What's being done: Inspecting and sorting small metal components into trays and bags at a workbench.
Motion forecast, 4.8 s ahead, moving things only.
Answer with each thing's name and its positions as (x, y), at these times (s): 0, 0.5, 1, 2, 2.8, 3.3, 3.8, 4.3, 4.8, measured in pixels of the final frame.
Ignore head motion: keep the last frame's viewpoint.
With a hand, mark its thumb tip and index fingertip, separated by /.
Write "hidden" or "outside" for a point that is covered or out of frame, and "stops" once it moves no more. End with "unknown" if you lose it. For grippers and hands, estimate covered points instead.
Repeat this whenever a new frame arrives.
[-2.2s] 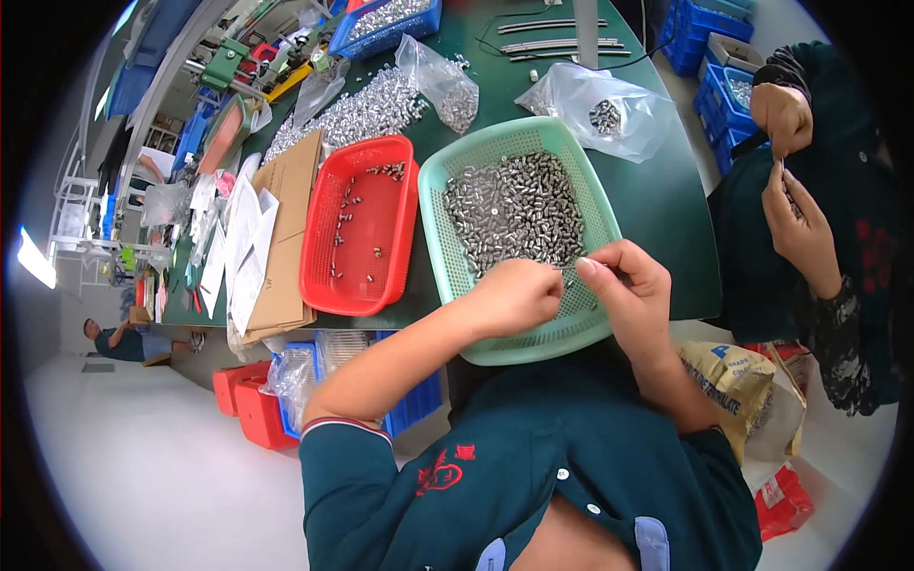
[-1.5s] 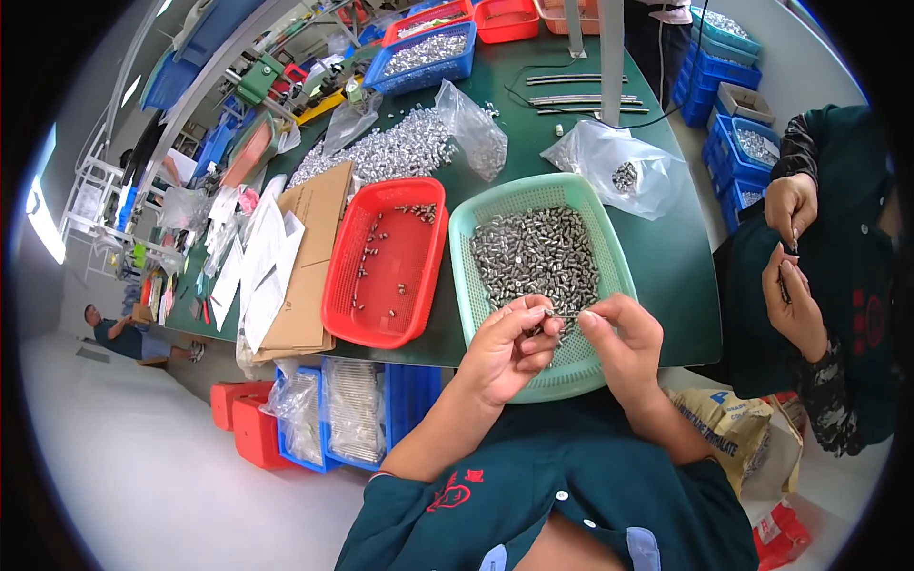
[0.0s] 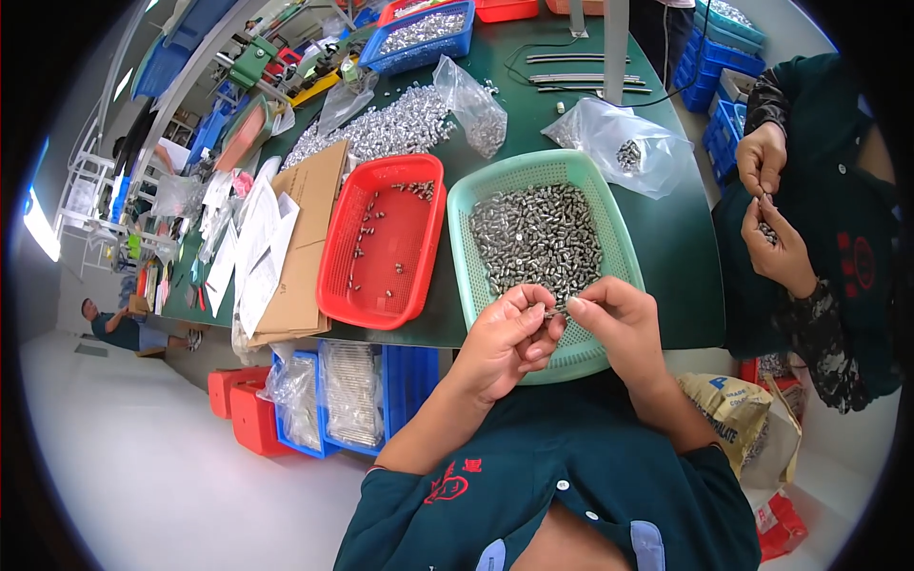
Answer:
small handful of metal parts: (544, 318) (543, 319) (544, 317) hidden (538, 331) (533, 334) (526, 327) (539, 340) (533, 335)
left hand: (540, 303)/(547, 299) (542, 308)/(550, 305) (545, 303)/(552, 301) (539, 298)/(554, 300) (542, 304)/(567, 292) (534, 292)/(560, 297) (526, 299)/(551, 292) (537, 303)/(566, 294) (519, 303)/(532, 293)
right hand: (575, 303)/(578, 308) (582, 312)/(587, 314) (580, 311)/(585, 312) (589, 295)/(596, 300) (576, 303)/(583, 306) (577, 293)/(575, 297) (577, 300)/(583, 303) (560, 311)/(561, 312) (587, 287)/(603, 298)

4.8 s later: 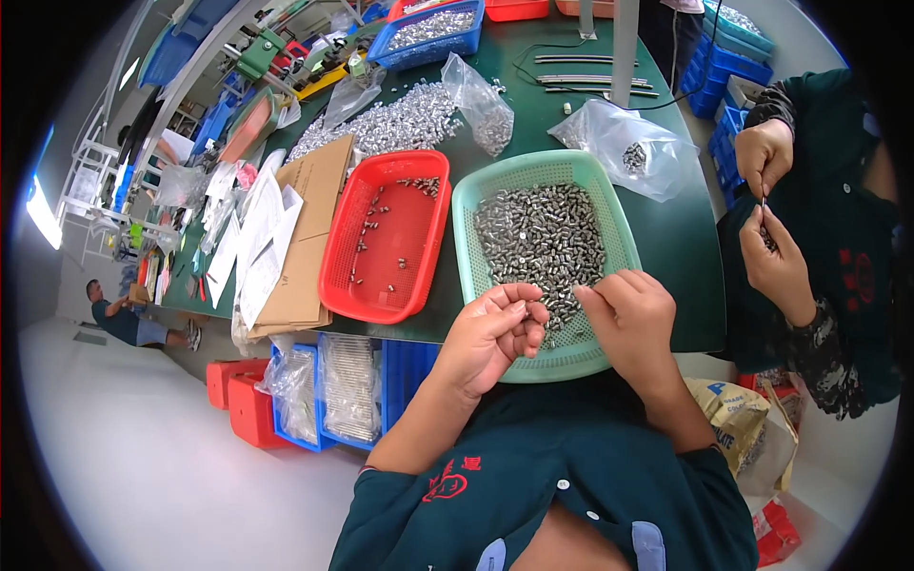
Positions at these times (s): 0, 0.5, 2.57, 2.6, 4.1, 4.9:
small handful of metal parts: (535, 334) (530, 330) hidden hidden hidden (516, 297)
left hand: (523, 301)/(535, 292) (530, 295)/(549, 304) (409, 239)/(430, 245) (419, 244)/(440, 251) (546, 293)/(553, 290) (523, 273)/(533, 258)
right hand: (591, 287)/(607, 299) (562, 311)/(572, 312) (571, 296)/(572, 305) (570, 297)/(571, 306) (581, 297)/(584, 300) (593, 290)/(598, 300)

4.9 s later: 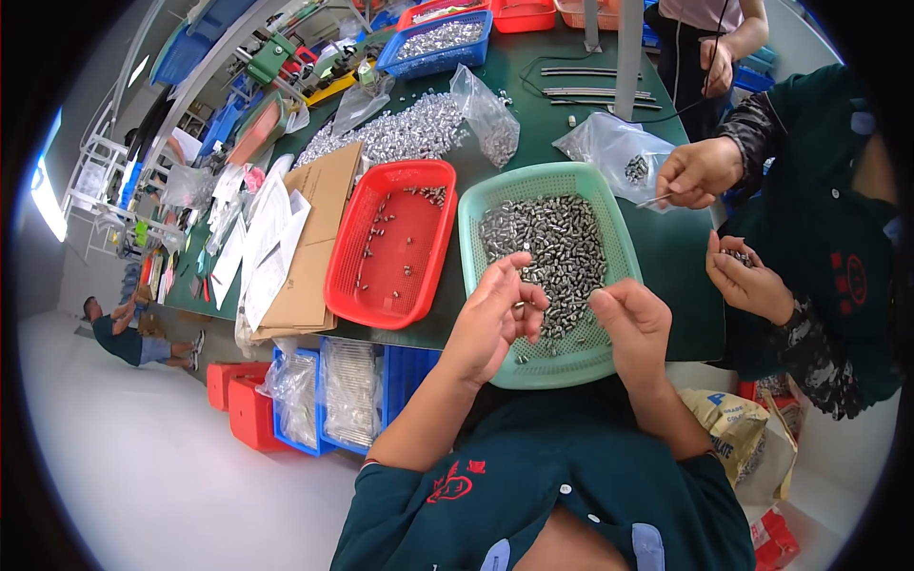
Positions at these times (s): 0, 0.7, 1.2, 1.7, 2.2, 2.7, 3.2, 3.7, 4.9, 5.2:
large handful of metal parts: hidden hidden hidden hidden hidden hidden hidden hidden (601, 145) (532, 281)
left hand: (526, 280)/(535, 266) (530, 291)/(563, 290) (553, 298)/(577, 291) (572, 324)/(571, 311) (522, 278)/(524, 264) (611, 201)/(623, 197) (643, 147)/(639, 146) (627, 145)/(609, 141) (626, 129)/(624, 144) (533, 239)/(548, 259)
right hand: (593, 298)/(599, 308) (567, 312)/(572, 317) (560, 327)/(564, 328) (579, 312)/(579, 324) (613, 330)/(622, 335) (631, 333)/(631, 339) (624, 333)/(623, 340) (630, 330)/(629, 336) (632, 335)/(632, 342) (612, 323)/(617, 330)

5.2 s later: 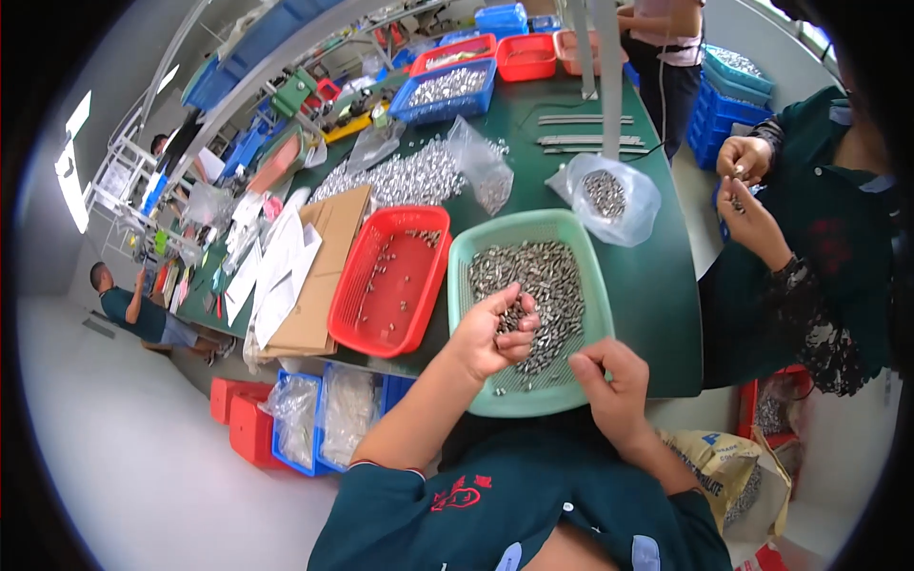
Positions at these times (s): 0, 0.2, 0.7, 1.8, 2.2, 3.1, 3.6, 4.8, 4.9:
large handful of metal parts: (510, 320) (501, 364) (493, 372) (482, 372) (481, 379) (482, 379) (482, 368) (486, 377) (487, 378)
left hand: (513, 281)/(524, 299) (500, 326)/(511, 353) (496, 330)/(504, 360) (483, 322)/(495, 365) (487, 327)/(486, 375) (495, 327)/(490, 377) (485, 324)/(495, 360) (490, 324)/(495, 378) (490, 325)/(495, 378)
right hand: (579, 358)/(583, 364) (543, 346)/(549, 349) (523, 341)/(528, 345) (540, 326)/(546, 338) (523, 330)/(525, 340) (513, 339)/(515, 343) (539, 327)/(543, 336) (524, 340)/(529, 345) (522, 341)/(529, 346)

